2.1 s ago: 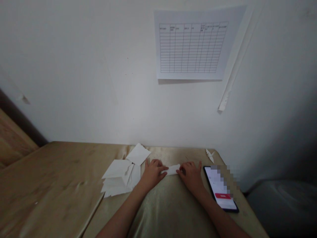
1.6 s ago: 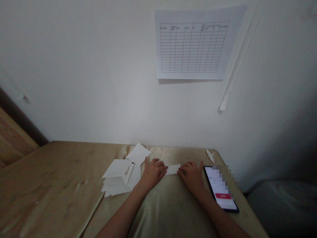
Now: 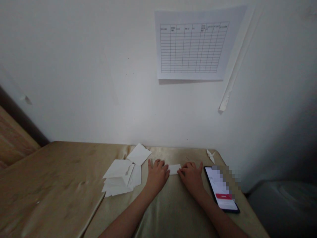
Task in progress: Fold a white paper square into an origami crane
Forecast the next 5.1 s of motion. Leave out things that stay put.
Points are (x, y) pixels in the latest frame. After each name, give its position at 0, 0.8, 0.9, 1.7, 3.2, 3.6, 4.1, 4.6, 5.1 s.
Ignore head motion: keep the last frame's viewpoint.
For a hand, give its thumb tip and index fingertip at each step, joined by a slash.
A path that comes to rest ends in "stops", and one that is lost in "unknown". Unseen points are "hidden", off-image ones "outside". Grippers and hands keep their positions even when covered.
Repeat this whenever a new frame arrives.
left hand: (169, 171)/(169, 167) (171, 174)/(170, 167) (171, 174)/(170, 167) (169, 176)/(170, 167) (169, 176)/(167, 169) (172, 175)/(167, 168) (169, 176)/(167, 169) (163, 178)/(166, 169) (165, 175)/(166, 170)
right hand: (180, 169)/(179, 173) (177, 171)/(180, 170) (176, 171)/(180, 169) (178, 174)/(178, 166) (178, 174)/(179, 167) (175, 174)/(179, 167) (179, 175)/(180, 166) (184, 174)/(180, 166) (182, 171)/(180, 167)

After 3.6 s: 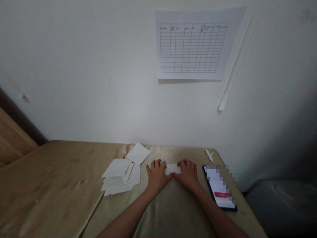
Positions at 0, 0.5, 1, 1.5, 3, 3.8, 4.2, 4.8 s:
left hand: (171, 175)/(166, 167) (168, 175)/(166, 168) (162, 177)/(165, 168) (164, 174)/(165, 169) (163, 177)/(167, 167) (164, 177)/(167, 167) (165, 175)/(170, 169) (168, 176)/(171, 169)
right hand: (174, 173)/(178, 166) (178, 174)/(179, 166) (183, 173)/(179, 165) (181, 170)/(179, 166) (183, 174)/(180, 166) (182, 174)/(178, 164) (179, 174)/(175, 168) (177, 174)/(174, 175)

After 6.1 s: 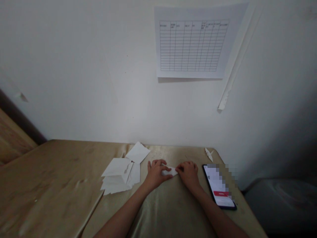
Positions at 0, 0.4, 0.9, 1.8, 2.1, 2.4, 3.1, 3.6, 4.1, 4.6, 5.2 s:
right hand: (178, 169)/(177, 170) (178, 168)/(178, 170) (178, 168)/(177, 169) (177, 169)/(178, 169) (174, 173)/(179, 168) (177, 172)/(179, 168) (184, 169)/(180, 167) (185, 167)/(181, 167) (182, 168)/(181, 167) (178, 174)/(180, 167) (176, 177)/(180, 167)

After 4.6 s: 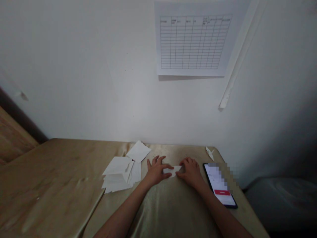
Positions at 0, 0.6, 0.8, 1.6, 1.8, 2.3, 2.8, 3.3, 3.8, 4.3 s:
right hand: (178, 172)/(181, 166) (176, 176)/(181, 166) (178, 173)/(181, 166) (182, 167)/(180, 166) (183, 166)/(181, 166) (185, 164)/(182, 164) (183, 165)/(182, 165) (179, 173)/(181, 165) (175, 176)/(180, 166) (180, 170)/(181, 165)

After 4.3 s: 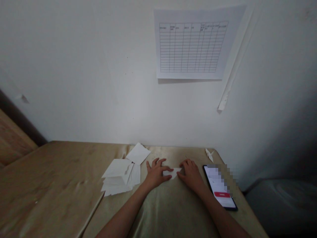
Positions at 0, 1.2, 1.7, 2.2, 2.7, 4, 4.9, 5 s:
left hand: (170, 179)/(172, 171) (170, 179)/(172, 171) (170, 179)/(172, 171) (170, 179)/(172, 171) (170, 179)/(172, 171) (172, 178)/(173, 171) (166, 171)/(167, 158) (166, 172)/(168, 158)
right hand: (180, 172)/(180, 167) (185, 167)/(181, 166) (182, 168)/(181, 166) (176, 178)/(179, 167) (179, 173)/(180, 167) (180, 174)/(176, 169) (180, 168)/(176, 166) (181, 169)/(176, 166)

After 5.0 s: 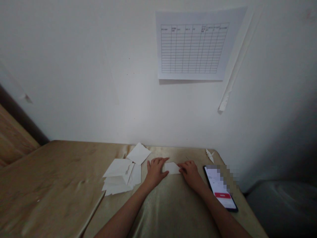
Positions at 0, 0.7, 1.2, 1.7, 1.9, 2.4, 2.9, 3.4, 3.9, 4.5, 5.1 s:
left hand: (167, 172)/(168, 158) (168, 173)/(171, 167) (170, 177)/(173, 170) (170, 177)/(173, 169) (171, 180)/(174, 168) (167, 171)/(169, 165) (167, 170)/(169, 165) (168, 173)/(170, 171) (169, 173)/(170, 173) (171, 176)/(173, 174) (170, 179)/(172, 171)
right hand: (181, 169)/(177, 166) (181, 172)/(177, 166) (182, 169)/(179, 166) (179, 172)/(176, 166) (180, 172)/(174, 163) (176, 176)/(172, 169) (174, 179)/(172, 170) (177, 169)/(175, 171) (177, 177)/(175, 172) (177, 172)/(175, 171) (178, 170)/(178, 172)

